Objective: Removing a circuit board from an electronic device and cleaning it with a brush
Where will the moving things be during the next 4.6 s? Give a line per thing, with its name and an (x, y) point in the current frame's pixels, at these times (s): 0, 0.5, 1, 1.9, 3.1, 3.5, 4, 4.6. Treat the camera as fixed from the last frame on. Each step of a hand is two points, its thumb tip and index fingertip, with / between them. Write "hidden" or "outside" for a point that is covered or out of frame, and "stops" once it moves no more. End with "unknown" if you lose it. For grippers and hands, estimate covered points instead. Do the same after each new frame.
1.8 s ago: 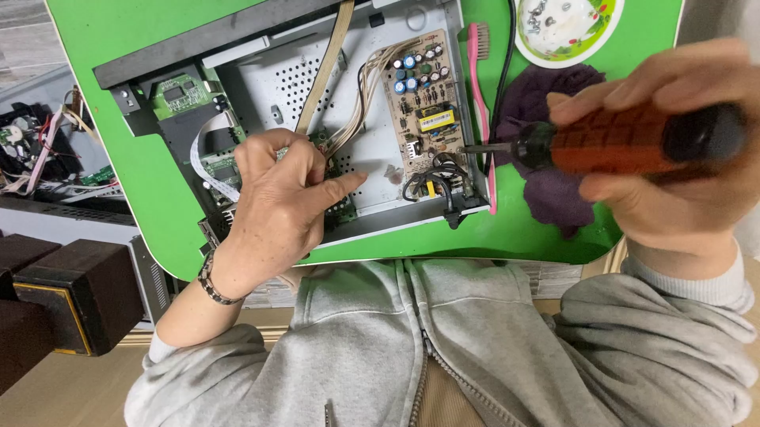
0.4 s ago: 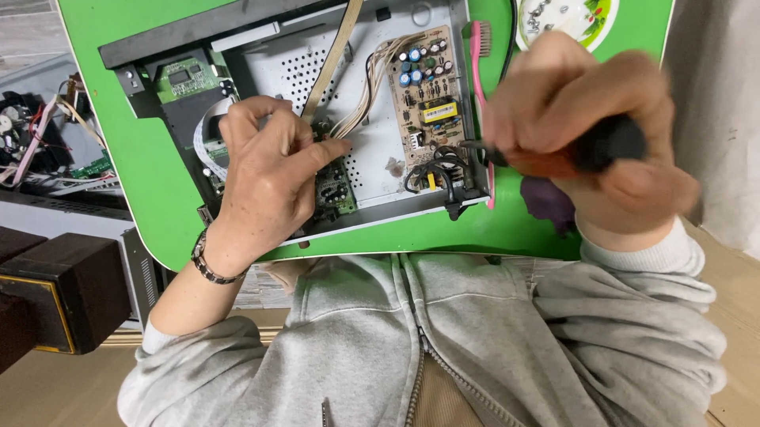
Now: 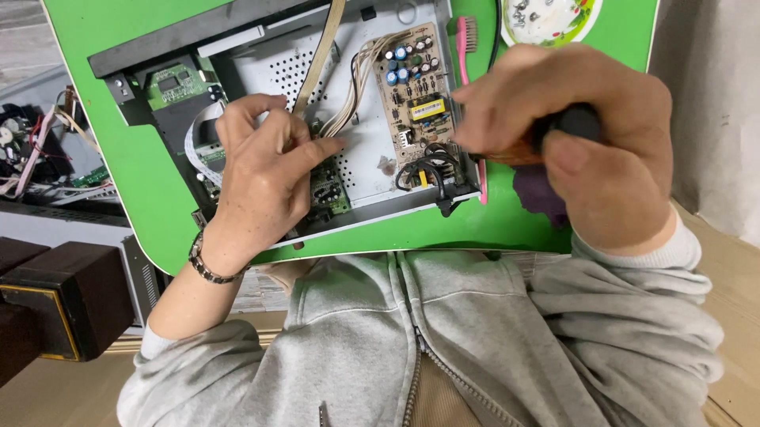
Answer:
orange and black screwdriver: (528, 145) (522, 188) (464, 208) (548, 127) (550, 143) (564, 142) (682, 124) (702, 152)
left hand: (315, 137)/(341, 141) (293, 130)/(326, 130) (337, 163)/(376, 159) (510, 157)/(528, 133) (490, 163)/(518, 135) (483, 174)/(529, 111) (469, 120)/(465, 109) (471, 121)/(431, 136)
right hand: (546, 150)/(491, 134) (488, 239)/(497, 235) (424, 267)/(417, 229) (560, 183)/(612, 60) (579, 174)/(644, 90) (580, 181)/(651, 95) outside/(741, 55) outside

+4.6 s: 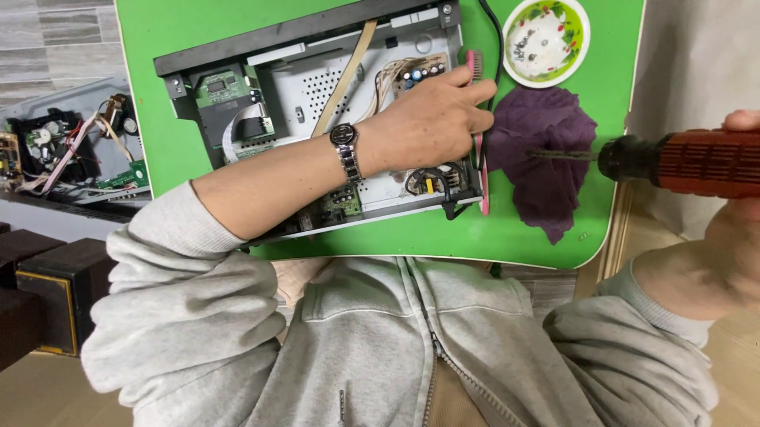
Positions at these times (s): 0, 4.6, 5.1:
orange and black screwdriver: (683, 163) (645, 141) (596, 137)
left hand: (479, 133)/(443, 144) (471, 173)/(451, 149) (453, 157)/(428, 150)
right hand: outside/(749, 125) (725, 147)/(710, 103) (631, 167)/(650, 95)

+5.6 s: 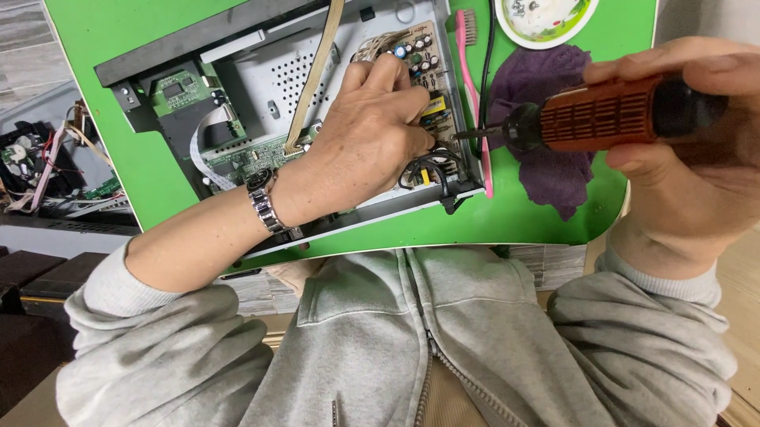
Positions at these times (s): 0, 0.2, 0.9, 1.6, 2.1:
orange and black screwdriver: (591, 117) (587, 119) (562, 131) (521, 165) (536, 138)
left hand: (432, 136)/(409, 147) (434, 135)/(414, 144) (464, 118)/(453, 122) (457, 126)/(455, 136) (460, 138)/(455, 120)
right hand: (621, 155)/(696, 78) (617, 157)/(689, 78) (546, 217)/(598, 139) (581, 190)/(559, 200) (594, 133)/(592, 163)

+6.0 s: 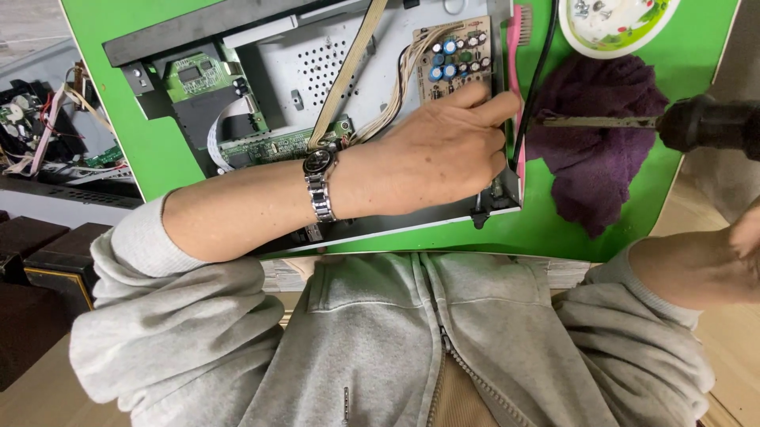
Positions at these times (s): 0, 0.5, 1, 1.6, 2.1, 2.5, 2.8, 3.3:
orange and black screwdriver: hidden hidden (757, 231) (585, 164) (582, 162) (534, 137) (566, 100) (579, 156)
brown power supply circuit board: (457, 83) (457, 83) (457, 83) (455, 111) (448, 111) (452, 117) (452, 107) (456, 111)
left hand: (493, 150)/(467, 160) (489, 154)/(461, 172) (451, 77)/(407, 52) (413, 30)/(411, 53) (364, 55)/(384, 61) (394, 78)/(398, 86) (410, 85)/(414, 89) (418, 134)/(424, 109)

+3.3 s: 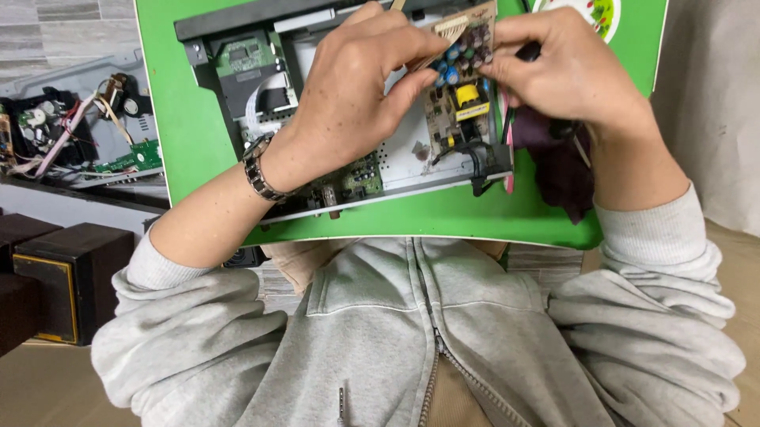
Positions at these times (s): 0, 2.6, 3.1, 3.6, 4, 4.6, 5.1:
orange and black screwdriver: (558, 113) (610, 198) (571, 76) (560, 69) (550, 62) (534, 52) (541, 85)
brown power supply circuit board: (461, 81) (427, 161) (457, 38) (461, 41) (440, 68) (440, 74) (450, 113)
left hand: (438, 71)/(445, 45) (340, 69)/(370, 31) (272, 41)/(302, 17) (392, 113)/(381, 110) (382, 95)/(359, 74) (376, 64)/(373, 57) (406, 134)/(415, 127)
right hand: (482, 61)/(494, 80) (492, 158)/(423, 175) (491, 9)/(526, 2) outside/(546, 17) (489, 43)/(484, 46) (478, 45)/(475, 49) (500, 143)/(439, 81)

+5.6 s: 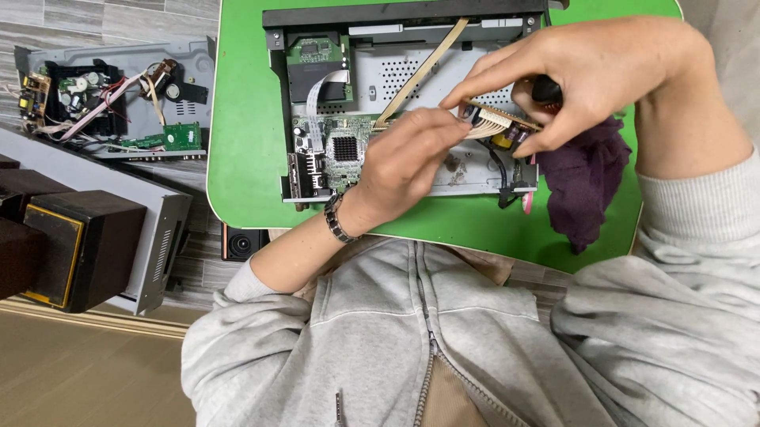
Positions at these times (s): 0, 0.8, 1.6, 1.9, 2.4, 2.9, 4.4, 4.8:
orange and black screwdriver: (547, 95) (540, 106) (551, 112) (540, 124) (534, 136) (533, 137) (709, 108) (630, 174)
brown power supply circuit board: (501, 122) (502, 118) (512, 120) (505, 130) (500, 142) (501, 142) (496, 70) (515, 84)
left hand: (448, 134)/(463, 128) (486, 133)/(483, 122) (488, 137)/(478, 118) (490, 142)/(485, 144) (489, 148)/(487, 147) (489, 148)/(485, 147) (507, 80)/(522, 65) (521, 122)/(555, 97)
right hand: (524, 155)/(442, 105) (506, 152)/(476, 98) (510, 153)/(486, 101) (503, 166)/(480, 114) (496, 173)/(483, 128) (498, 174)/(481, 126) outside (723, 205)/(697, 197)

